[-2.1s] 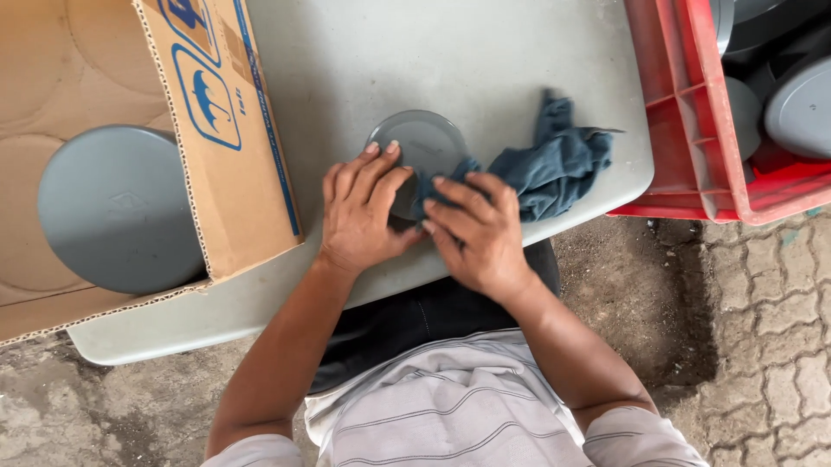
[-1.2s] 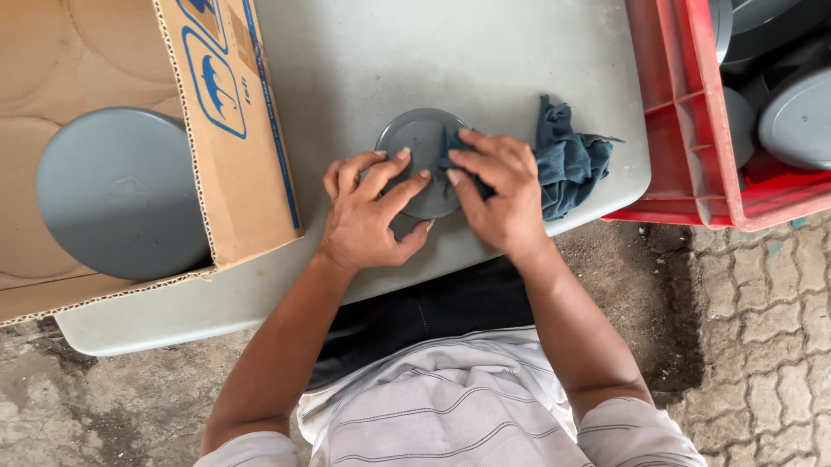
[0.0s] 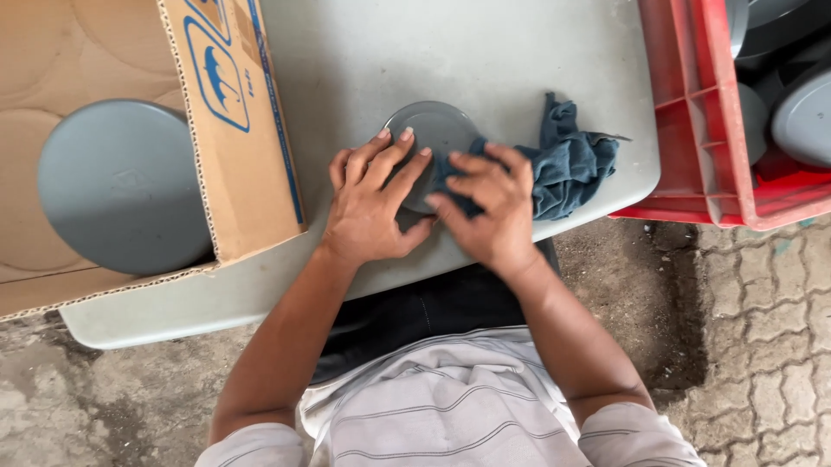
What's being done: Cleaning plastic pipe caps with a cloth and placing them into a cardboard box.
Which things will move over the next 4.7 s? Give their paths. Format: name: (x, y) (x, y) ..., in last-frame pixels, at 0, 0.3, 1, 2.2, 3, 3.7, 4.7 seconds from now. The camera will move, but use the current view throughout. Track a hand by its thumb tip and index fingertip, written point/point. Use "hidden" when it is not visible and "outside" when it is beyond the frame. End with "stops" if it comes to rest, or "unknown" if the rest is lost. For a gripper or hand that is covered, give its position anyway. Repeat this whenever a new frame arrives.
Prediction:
left hand: (434, 211)/(429, 154) (433, 216)/(436, 168) (438, 220)/(433, 173) (431, 230)/(432, 183) (429, 222)/(433, 173) (424, 222)/(425, 178) (426, 220)/(414, 137)
right hand: (435, 197)/(449, 183) (445, 152)/(457, 140) (450, 168)/(452, 157) (448, 147)/(453, 140) (454, 165)/(458, 154) (430, 201)/(436, 189) (453, 164)/(462, 135)

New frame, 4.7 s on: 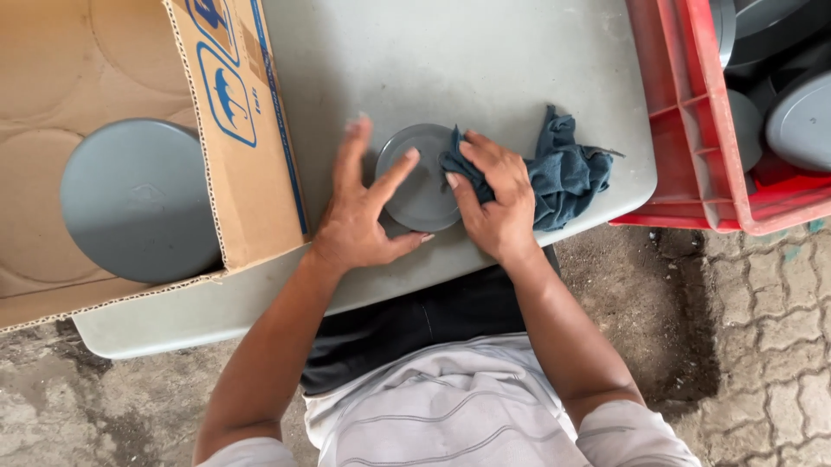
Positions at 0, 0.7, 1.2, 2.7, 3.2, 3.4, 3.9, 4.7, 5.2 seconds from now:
small gray plastic pipe cap: (425, 178) (426, 178) (425, 188) (420, 197) (435, 195) (434, 179) (431, 175) (438, 160) (431, 161)
dark blue cloth: (552, 175) (532, 189) (537, 177) (532, 181) (537, 175) (536, 171) (541, 169) (544, 164) (538, 159)
left hand: (428, 229)/(415, 149) (424, 222)/(409, 154) (423, 228)/(416, 164) (430, 240)/(406, 163) (423, 185)/(423, 176) (456, 220)/(443, 186) (443, 201)/(440, 175) (434, 162)/(454, 130) (429, 180)/(439, 143)
right hand: (453, 174)/(461, 146) (448, 232)/(448, 199) (496, 202)/(485, 163) (450, 236)/(454, 191) (468, 222)/(466, 183) (495, 181)/(473, 159) (499, 163)/(478, 144) (500, 145)/(484, 115) (502, 154)/(482, 123)

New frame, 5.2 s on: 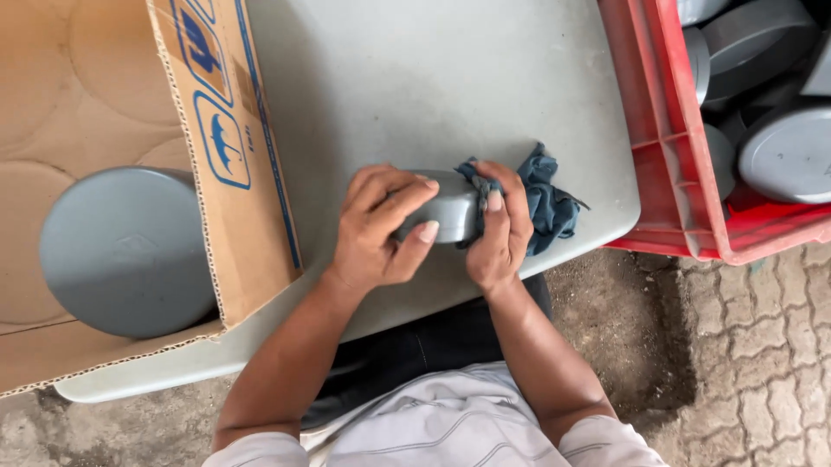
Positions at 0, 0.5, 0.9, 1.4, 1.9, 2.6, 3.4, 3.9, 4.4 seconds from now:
left hand: (430, 226)/(439, 188) (424, 222)/(435, 191) (435, 237)/(446, 197) (428, 241)/(436, 192) (434, 237)/(443, 195) (418, 217)/(421, 179) (416, 218)/(425, 202) (426, 214)/(415, 190) (426, 213)/(422, 188)
right hand: (501, 198)/(480, 167) (505, 196)/(483, 171) (491, 222)/(473, 189) (455, 230)/(447, 201) (446, 227)/(439, 199) (474, 220)/(464, 191) (495, 216)/(473, 194) (483, 216)/(467, 189) (446, 212)/(441, 192)

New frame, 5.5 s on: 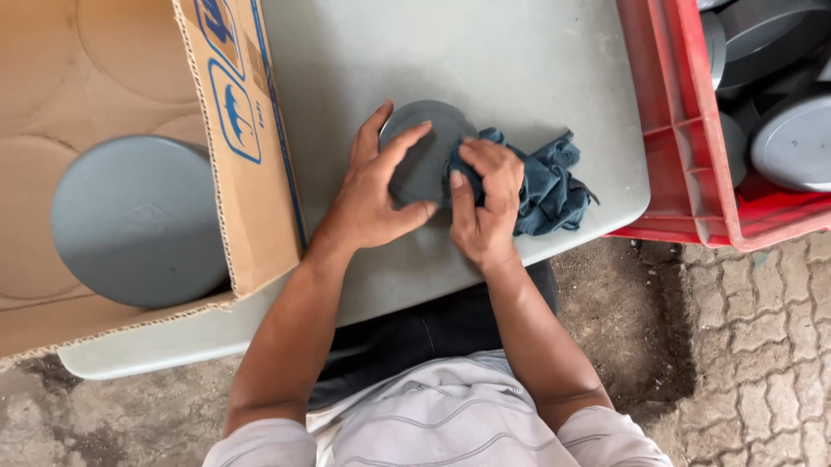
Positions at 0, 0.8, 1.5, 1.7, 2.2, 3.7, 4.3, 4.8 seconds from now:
small gray plastic pipe cap: (426, 154) (453, 178) (440, 223) (434, 220) (435, 220) (444, 216) (453, 212) (450, 226)
dark blue cloth: (536, 183) (545, 182) (544, 188) (543, 188) (512, 176) (556, 181) (565, 175) (558, 175)
left hand: (433, 207)/(426, 125) (429, 168)/(444, 173) (424, 184)/(432, 167) (423, 170)/(432, 169) (425, 172)/(432, 169) (425, 173)/(436, 162) (429, 177)/(435, 162) (435, 181)/(442, 170)
right hand: (456, 170)/(460, 147) (496, 165)/(511, 158) (448, 191)/(461, 170) (459, 201)/(452, 190) (494, 175)/(515, 148) (454, 202)/(478, 175) (465, 192)/(491, 171) (445, 213)/(460, 160)

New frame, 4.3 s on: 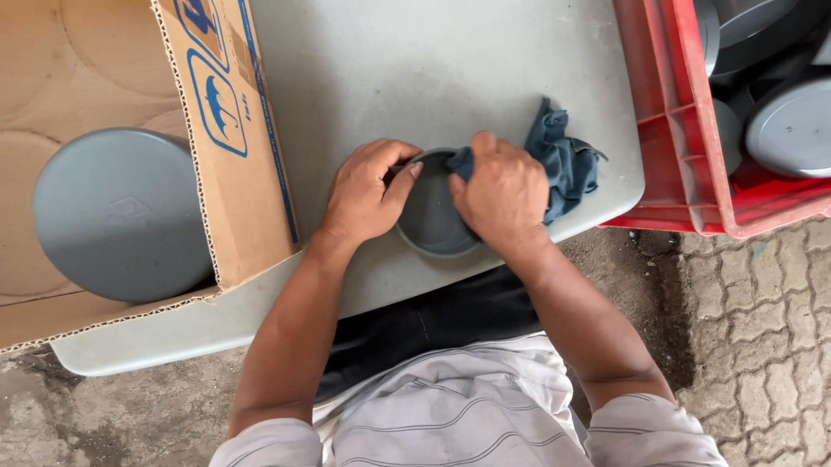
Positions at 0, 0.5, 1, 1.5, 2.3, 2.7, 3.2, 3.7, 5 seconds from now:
small gray plastic pipe cap: (441, 202) (439, 216) (431, 216) (436, 220) (435, 208) (435, 214) stops
dark blue cloth: (554, 163) (546, 164) (534, 159) (527, 151) (535, 154) (536, 152) (537, 150) (539, 156) (534, 160)
right hand: (455, 182)/(481, 160) (434, 204)/(448, 149) (430, 187)/(445, 163) (415, 188)/(443, 174) (444, 180)/(466, 154) (431, 184)/(446, 156) (424, 182)/(441, 159) (425, 187)/(446, 166) (459, 199)/(485, 174)

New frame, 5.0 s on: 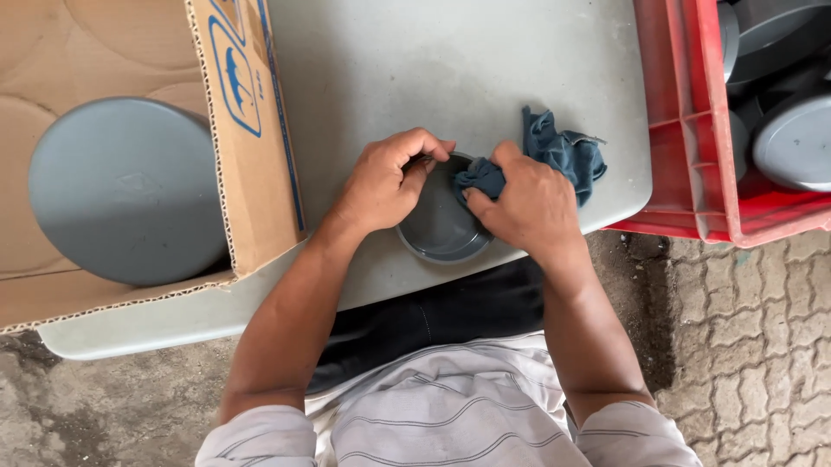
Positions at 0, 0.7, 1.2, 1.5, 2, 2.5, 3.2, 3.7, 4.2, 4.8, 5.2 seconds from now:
small gray plastic pipe cap: (444, 208) (442, 207) (449, 205) (445, 190) (441, 200) (438, 208) (442, 208) (442, 205) (449, 187) stops
dark blue cloth: (552, 158) (553, 151) (564, 155) (556, 158) (557, 158) (554, 163) (556, 164) (550, 174) (550, 160) (546, 175) (528, 164)
left hand: (429, 164)/(448, 158) (433, 163)/(445, 133) (435, 175)/(451, 139) (423, 148)/(441, 126) (426, 151)/(439, 141) (432, 162)/(450, 141) (430, 160)/(443, 126) (433, 154)/(442, 137) (426, 144)/(435, 131) (427, 140)/(433, 127) (426, 140)/(437, 119)
right hand: (473, 194)/(500, 170) (442, 173)/(453, 156) (458, 180)/(475, 161) (459, 171)/(488, 152) (446, 175)/(471, 154) (445, 183)/(467, 159) (446, 180)/(470, 157) (458, 185)/(491, 172) (490, 171)/(520, 151) (459, 193)/(452, 178) (429, 211)/(418, 210)

